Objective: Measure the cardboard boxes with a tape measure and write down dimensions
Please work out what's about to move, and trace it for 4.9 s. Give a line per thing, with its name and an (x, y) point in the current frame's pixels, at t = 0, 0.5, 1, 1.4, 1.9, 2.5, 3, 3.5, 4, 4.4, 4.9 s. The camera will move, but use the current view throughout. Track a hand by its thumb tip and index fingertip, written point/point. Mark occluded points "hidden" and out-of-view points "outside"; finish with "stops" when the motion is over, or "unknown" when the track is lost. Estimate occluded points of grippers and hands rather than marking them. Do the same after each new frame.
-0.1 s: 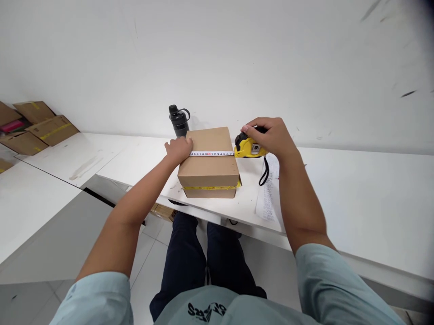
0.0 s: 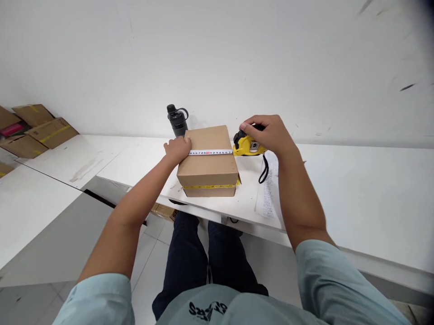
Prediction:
yellow and black tape measure: (250, 144) (250, 144) (250, 144) (247, 144) (252, 129) (275, 150) (270, 141) (255, 121) (248, 120) (238, 117) (241, 118)
red and black pen: (293, 166) (293, 166) (293, 166) (293, 166) (293, 166) (293, 166) (293, 166) (330, 160) (298, 167) (296, 168) (295, 170)
left hand: (188, 137)/(185, 144) (189, 137)/(186, 144) (189, 137)/(186, 144) (187, 133)/(186, 142) (253, 145)/(245, 118) (268, 165)/(268, 144) (270, 153)/(261, 135) (258, 132)/(243, 120) (255, 130)/(240, 119) (248, 121)/(230, 116) (250, 123)/(232, 117)
right hand: (241, 127)/(241, 133) (241, 126)/(242, 134) (239, 127)/(243, 135) (242, 126)/(242, 134) (259, 109)/(260, 91) (298, 99)/(303, 80) (300, 160)/(296, 153) (326, 152)/(323, 157) (283, 158)/(282, 166) (279, 161)/(283, 174) (278, 163)/(282, 175)

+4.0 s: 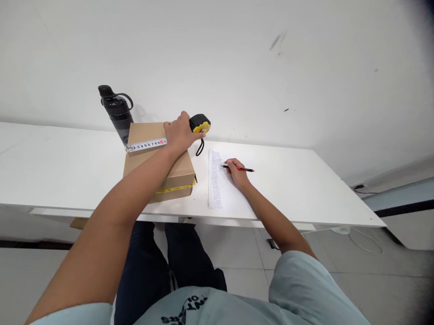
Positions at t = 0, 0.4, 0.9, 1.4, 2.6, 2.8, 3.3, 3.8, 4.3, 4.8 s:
yellow and black tape measure: (199, 125) (191, 120) (194, 122) (193, 121) (192, 120) (192, 120) (197, 124) (195, 123) (198, 125) (193, 123)
left hand: (206, 134)/(192, 123) (200, 125)/(183, 118) (202, 127)/(185, 119) (201, 126)/(184, 119) (199, 125)/(184, 119) (199, 125)/(184, 119) (204, 132)/(190, 121) (203, 129)/(189, 123) (204, 135)/(192, 126) (201, 128)/(194, 124)
right hand: (228, 160)/(226, 166) (225, 163)/(227, 173) (224, 164)/(227, 174) (225, 165)/(229, 174) stops

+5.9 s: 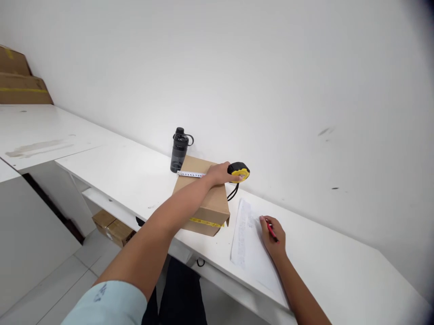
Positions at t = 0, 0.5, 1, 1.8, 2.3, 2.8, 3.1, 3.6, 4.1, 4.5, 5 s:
yellow and black tape measure: (239, 172) (238, 172) (239, 175) (241, 176) (240, 177) (244, 180) (244, 181) (264, 186) (242, 180) stops
red and black pen: (271, 231) (257, 233) (278, 222) stops
left hand: (245, 180)/(231, 173) (244, 180)/(231, 173) (241, 161)/(234, 173) (211, 163)/(204, 161) stops
right hand: (261, 217)/(260, 219) (263, 214)/(266, 203) (246, 166)/(244, 167) (252, 168)/(251, 170) (252, 167)/(250, 171) (266, 166)/(256, 177) (266, 165)/(253, 176) (290, 174)/(276, 181) (260, 165)/(250, 175) stops

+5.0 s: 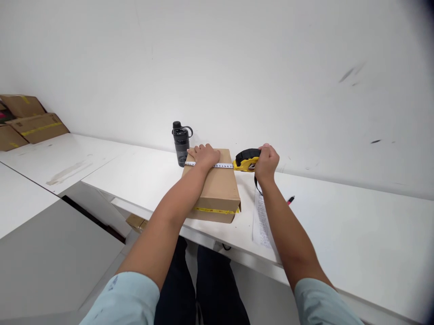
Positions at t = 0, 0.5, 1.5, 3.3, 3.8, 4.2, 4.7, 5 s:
yellow and black tape measure: (248, 161) (256, 157) (246, 161) (236, 169) (234, 172) (233, 177) (234, 177) (234, 184)
left hand: (216, 149)/(209, 148) (236, 145)/(234, 147) (231, 154)/(218, 146) (229, 155)/(224, 150) unknown
right hand: (266, 141)/(259, 154) (287, 141)/(271, 152) (239, 155)/(255, 138) (235, 152)/(228, 155) (231, 157)/(233, 155) (228, 155)/(226, 158) (230, 155)/(226, 164) (225, 159)/(223, 169)

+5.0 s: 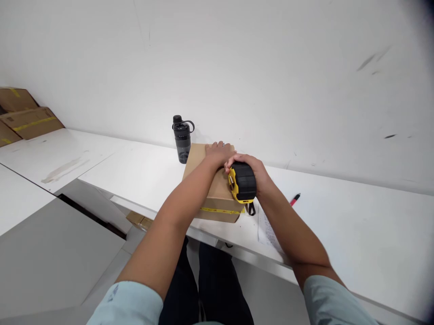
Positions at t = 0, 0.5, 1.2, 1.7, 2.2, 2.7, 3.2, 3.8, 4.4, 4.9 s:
yellow and black tape measure: (242, 182) (246, 183) (248, 200) (250, 201) (242, 220) (241, 221) (240, 221) (243, 221) (289, 246) (319, 279)
cardboard box with yellow tape: (214, 183) (214, 183) (214, 183) (214, 183) (214, 183) (214, 183) (214, 183) (214, 183) (196, 179) hidden
left hand: (237, 164)/(234, 155) (240, 160)/(234, 154) (238, 157)/(233, 153) (236, 151)/(231, 148) (236, 150)/(231, 147) (237, 151)/(231, 147) (237, 150)/(231, 148) (239, 146)/(229, 139) (208, 134)/(204, 126) unknown
right hand: (233, 156)/(230, 166) (246, 151)/(235, 170) (241, 160)/(232, 187) (249, 166)/(236, 189) (234, 187)/(224, 211) (235, 188)/(225, 209) (230, 188)/(223, 209) (236, 187)/(226, 209) (324, 221)/(280, 244) (356, 291)/(283, 270)

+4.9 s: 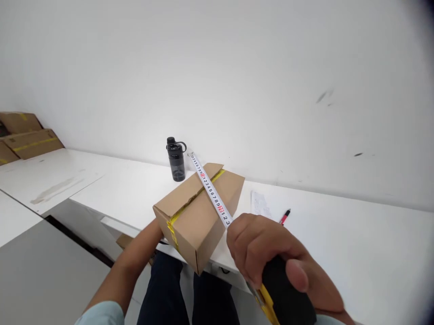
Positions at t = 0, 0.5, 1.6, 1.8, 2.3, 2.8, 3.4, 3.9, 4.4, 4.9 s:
yellow and black tape measure: (283, 293) (279, 268) (244, 228) (244, 223) (247, 225) (246, 226) (257, 262) outside (266, 285) (240, 226)
cardboard box with yellow tape: hidden hidden (219, 192) (219, 193) (232, 205) stops
right hand: (304, 300)/(258, 289) (279, 240)/(251, 260) (246, 185)/(225, 214) (244, 180)/(228, 209) (247, 174)/(229, 206) (247, 176)/(228, 209) (250, 197)/(231, 240) (315, 264)/(266, 321) (261, 215)/(237, 268) (254, 175)/(225, 210)

